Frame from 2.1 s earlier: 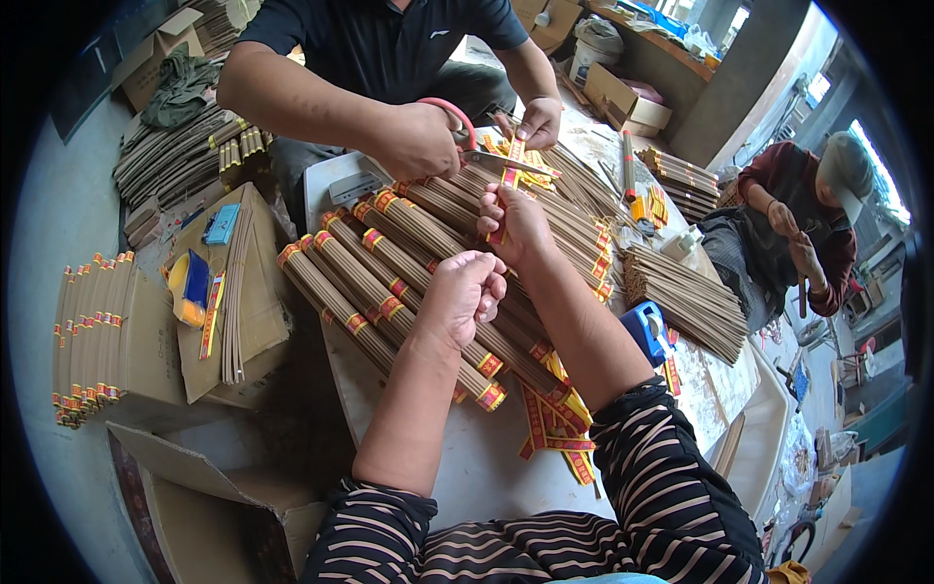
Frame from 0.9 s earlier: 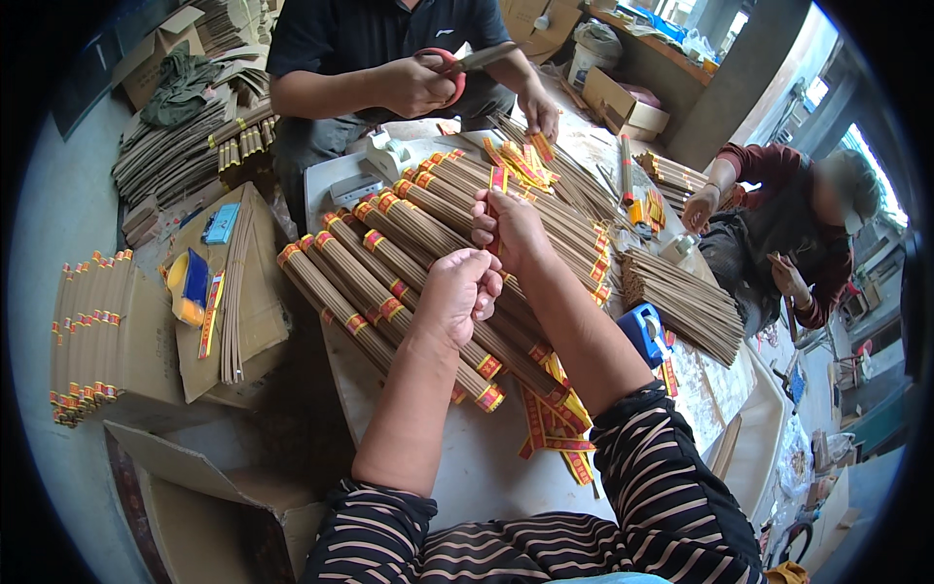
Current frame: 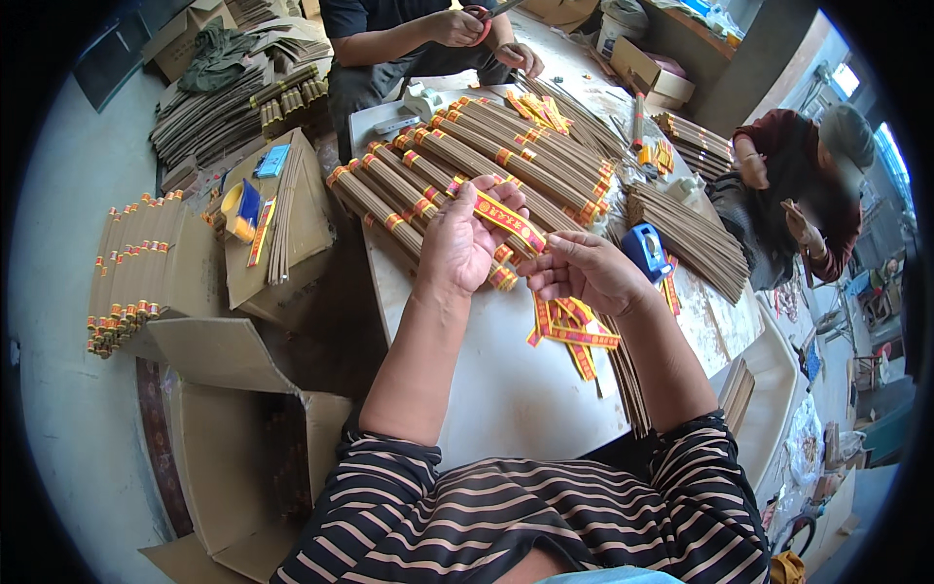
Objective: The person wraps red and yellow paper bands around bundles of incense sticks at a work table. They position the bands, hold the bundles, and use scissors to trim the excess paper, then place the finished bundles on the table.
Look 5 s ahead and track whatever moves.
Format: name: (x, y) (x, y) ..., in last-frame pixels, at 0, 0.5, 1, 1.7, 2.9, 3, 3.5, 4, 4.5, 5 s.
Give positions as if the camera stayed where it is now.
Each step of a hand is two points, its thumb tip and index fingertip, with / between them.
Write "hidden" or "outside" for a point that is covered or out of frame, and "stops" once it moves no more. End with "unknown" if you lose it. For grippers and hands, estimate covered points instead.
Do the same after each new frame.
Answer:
short stack of red and yellow paper bands: (506, 220) (552, 322) (554, 391) (575, 365) (575, 346) (576, 346) (568, 349) (564, 339) (563, 341) (553, 334)
left hand: (467, 183)/(493, 182) (499, 278)/(539, 276) (526, 366)/(544, 364) (552, 354)/(556, 353) (549, 342)/(555, 349) (548, 342)/(554, 349) (535, 341)/(548, 352) (533, 334)/(543, 344) (541, 334)/(542, 337) (550, 323)/(553, 327)
right hand: (553, 236)/(539, 250) (589, 349)/(582, 357) (585, 414)/(579, 420) (615, 375)/(612, 380) (611, 352)/(609, 356) (611, 352)/(609, 356) (608, 354)/(605, 359) (604, 349)/(602, 355) (601, 359)/(598, 363) (613, 357)/(606, 359)

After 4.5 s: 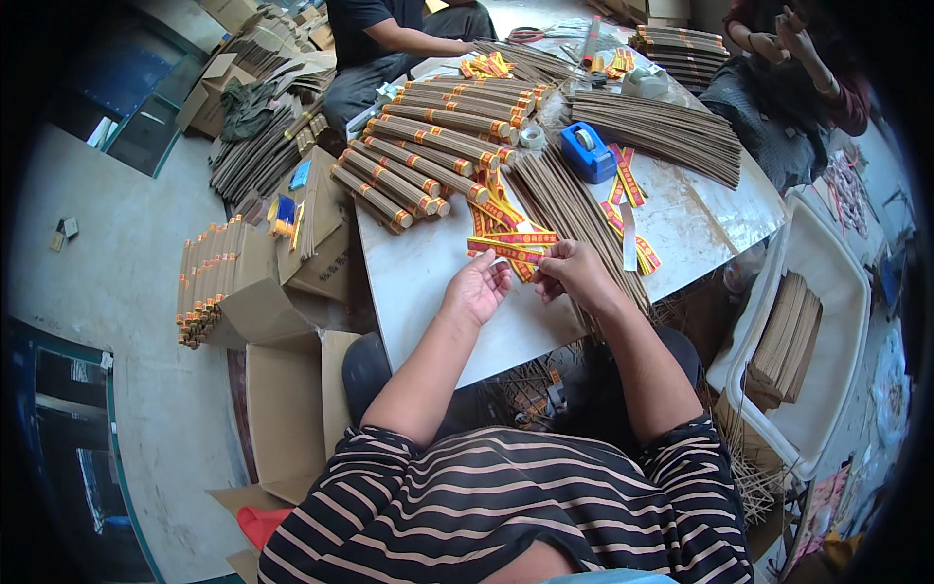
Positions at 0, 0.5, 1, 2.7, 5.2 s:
short stack of red and yellow paper bands: (508, 251) (505, 249) (509, 247) (489, 242) (489, 242)
left hand: (490, 250)/(496, 254) (495, 238)/(501, 241) (496, 233)/(501, 233) (480, 296)/(523, 273) unknown
right hand: (541, 261)/(543, 266) (549, 254)/(548, 261) (553, 250)/(552, 256) (465, 356)/(452, 318) (526, 245)/(529, 223)

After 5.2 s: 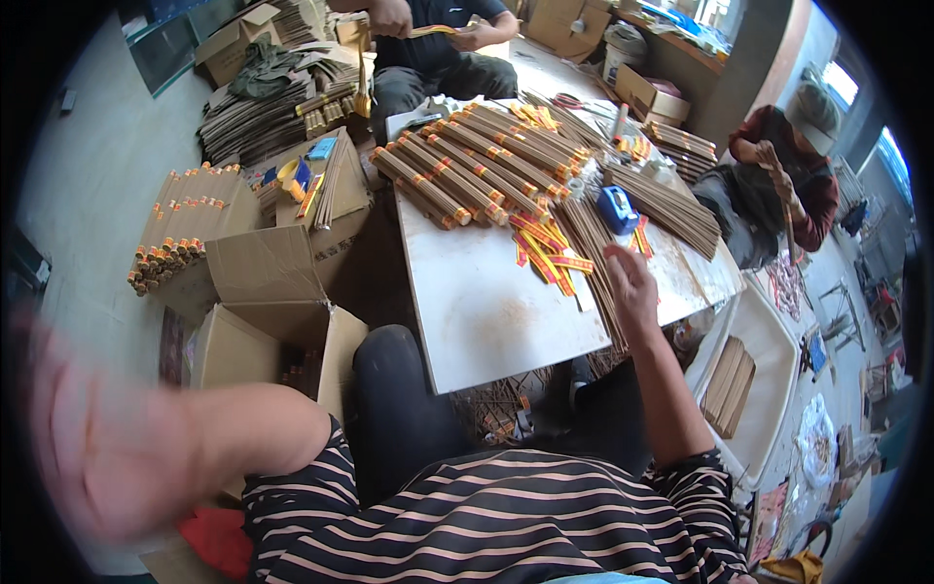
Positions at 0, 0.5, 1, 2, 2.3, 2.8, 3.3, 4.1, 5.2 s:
long bunch of red and yellow paper strips: (401, 32) (401, 32) (401, 32) (510, 78) (502, 79) (499, 103) (486, 78) (497, 102) (499, 97)
right hand: (610, 261)/(609, 248) (564, 137)/(554, 140) (539, 108)/(532, 120) (532, 104)/(528, 108) (524, 133)/(519, 137) (518, 198)/(510, 208) (553, 212)/(554, 237) (513, 117)/(506, 121) (520, 128)/(516, 127)

